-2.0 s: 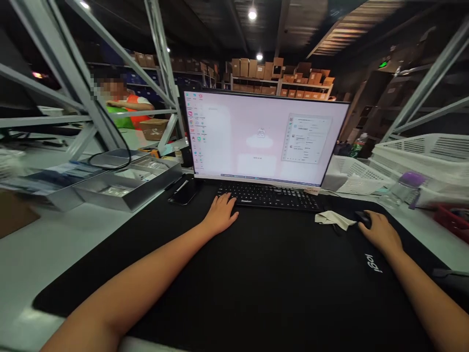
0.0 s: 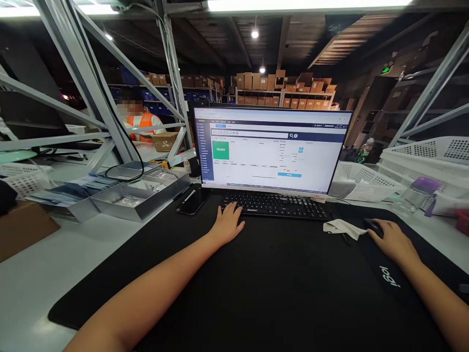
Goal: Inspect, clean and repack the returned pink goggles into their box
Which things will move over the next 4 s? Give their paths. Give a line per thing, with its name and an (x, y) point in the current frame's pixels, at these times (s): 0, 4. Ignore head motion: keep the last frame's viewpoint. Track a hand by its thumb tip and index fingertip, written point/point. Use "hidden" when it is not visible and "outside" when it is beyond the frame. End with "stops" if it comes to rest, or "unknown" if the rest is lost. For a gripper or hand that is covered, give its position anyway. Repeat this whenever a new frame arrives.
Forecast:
black plastic mailer bag: (6, 198) (199, 296)
gray barcode scanner: (464, 290) (420, 300)
black computer mouse: (374, 227) (394, 242)
left hand: (242, 221)/(241, 208) (164, 301)/(171, 297)
right hand: (375, 230)/(373, 221) (404, 328)/(414, 338)

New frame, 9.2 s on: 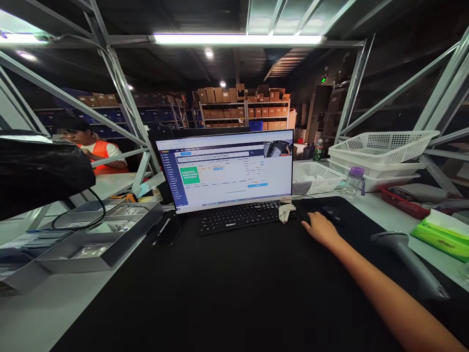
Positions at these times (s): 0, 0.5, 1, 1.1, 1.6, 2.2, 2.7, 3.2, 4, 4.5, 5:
black plastic mailer bag: hidden hidden (183, 299) (195, 310) (202, 289) (181, 309) (183, 308) (200, 308) (174, 334) (199, 308) (205, 303)
black utility knife: hidden (306, 218) (313, 199) (305, 206) (279, 258) (249, 254) (321, 220) (310, 228) stops
right hand: (302, 220)/(305, 216) (314, 225)/(315, 217) (323, 214)/(315, 197) (311, 225)/(307, 207) (282, 267)/(265, 253) (264, 256)/(240, 252) (326, 228)/(325, 220) (239, 311)/(221, 292) outside outside outside

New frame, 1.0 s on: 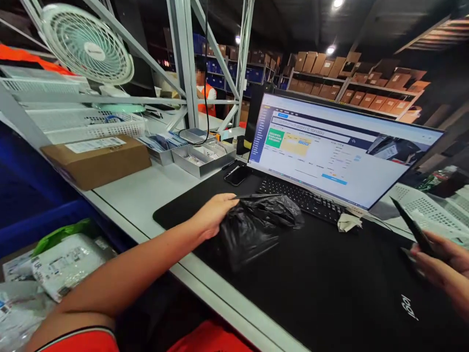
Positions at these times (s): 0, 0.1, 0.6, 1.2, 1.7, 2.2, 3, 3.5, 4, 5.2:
black plastic mailer bag: (255, 225) (256, 238) (262, 228) (261, 231) (266, 231) (262, 239) (243, 241) (254, 238) (256, 239) (227, 264)
black utility knife: (414, 230) (402, 230) (347, 255) (308, 231) (396, 256) (375, 255) stops
silver box sleeve with goggles print: hidden hidden hidden hidden hidden hidden (246, 254) (246, 254) (246, 254) (223, 256)
left hand: (253, 203)/(242, 207) (257, 209)/(248, 216) (243, 234)/(237, 232) (229, 230)/(234, 233) (243, 219)/(254, 207) (254, 221)/(268, 216) (237, 212)/(247, 192) (204, 245)/(206, 253) (208, 242)/(208, 249) (207, 247)/(201, 257)
right hand: (422, 254)/(418, 230) (403, 254)/(401, 233) (348, 265)/(335, 242) (323, 243)/(301, 224) (400, 268)/(401, 260) (289, 265)/(279, 241) (244, 292)/(256, 287) (218, 302)/(228, 313) (219, 311)/(228, 312) (235, 283)/(218, 245)

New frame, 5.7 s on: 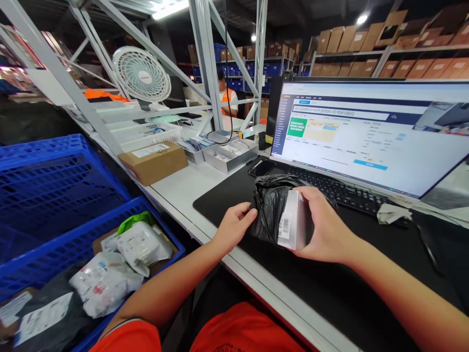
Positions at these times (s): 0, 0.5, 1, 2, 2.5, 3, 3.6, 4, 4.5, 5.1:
black plastic mailer bag: (273, 205) (307, 210) (344, 197) (296, 191) (256, 182) (219, 167) (225, 161) (191, 156) (190, 157) (189, 165)
silver box sleeve with goggles print: (292, 219) (337, 237) (343, 225) (352, 217) (390, 199) (356, 201) (347, 210) (350, 216) (343, 215) (336, 203)
left hand: (256, 208)/(258, 213) (276, 197)/(273, 207) (320, 199)/(308, 209) (277, 176)/(273, 183) (224, 171)/(223, 176) (198, 188)/(190, 181) (222, 181)/(220, 176) (183, 167)/(178, 166) (214, 162)/(204, 163) (271, 193)/(269, 155)
right hand: (292, 239)/(293, 191) (332, 254)/(355, 210) (334, 242)/(378, 203) (347, 241)/(393, 198) (429, 210)/(418, 197) (393, 211)/(379, 208) (387, 212)/(375, 207) (380, 215)/(374, 205) (374, 214)/(364, 210) (380, 212)/(358, 211)

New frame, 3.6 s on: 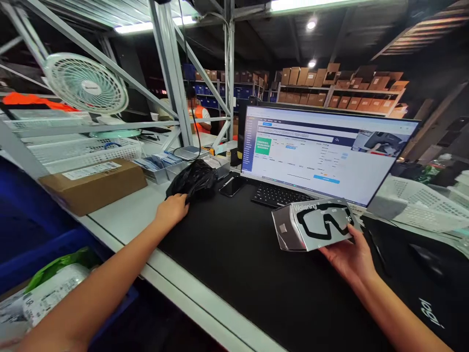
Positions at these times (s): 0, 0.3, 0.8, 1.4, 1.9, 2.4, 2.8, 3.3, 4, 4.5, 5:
black plastic mailer bag: (192, 181) (151, 176) (148, 178) (147, 187) stops
silver box sleeve with goggles print: (314, 225) (316, 230) (311, 229) (306, 217) (310, 209) (271, 224) (267, 234) (265, 221) (239, 230) (251, 246) (241, 230)
silver inner box tray: hidden hidden hidden hidden hidden hidden hidden hidden hidden (214, 167) (253, 214)
left hand: (187, 203)/(186, 197) (138, 190)/(131, 189) (178, 182)/(166, 184) (241, 213)/(237, 174) (307, 237)/(290, 188) (275, 241)/(279, 203) (270, 253)/(264, 227) (264, 244)/(245, 203) (223, 237)/(253, 202) (232, 247)/(260, 204) (226, 256)/(247, 208)
right hand: (344, 225)/(335, 221) (340, 228)/(334, 218) (335, 228)/(327, 224) (340, 225)/(323, 224) (326, 226)/(294, 241) (323, 245)/(315, 228) (289, 280)/(301, 226) (284, 209)/(273, 199) (260, 202)/(265, 205) (292, 193)/(295, 197) (271, 269)/(275, 227)

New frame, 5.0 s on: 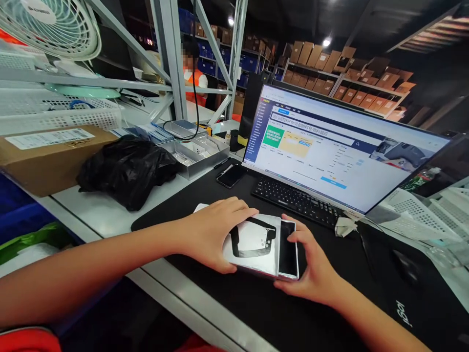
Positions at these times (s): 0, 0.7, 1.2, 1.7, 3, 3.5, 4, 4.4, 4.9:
silver box sleeve with goggles print: (249, 241) (247, 254) (245, 251) (237, 234) hidden (200, 202) (204, 205) stops
silver inner box tray: (289, 250) (299, 265) (332, 283) (340, 261) (351, 258) (351, 258) (351, 258) (334, 254) (320, 239)
black goggles case: (288, 248) (299, 272) (331, 285) (335, 251) (315, 239) (383, 243) (292, 284) (297, 284) (297, 284)
left hand: (231, 269)/(256, 214) (211, 266)/(238, 224) (215, 262)/(240, 223) (215, 251)/(215, 205) unknown
right hand: (280, 286)/(289, 242) (299, 303)/(311, 274) (357, 331)/(369, 300) (350, 299)/(375, 285) (342, 238)/(340, 243) (441, 259)/(440, 266) (329, 313)/(320, 302) (336, 277)/(323, 277) (326, 266)/(320, 260)

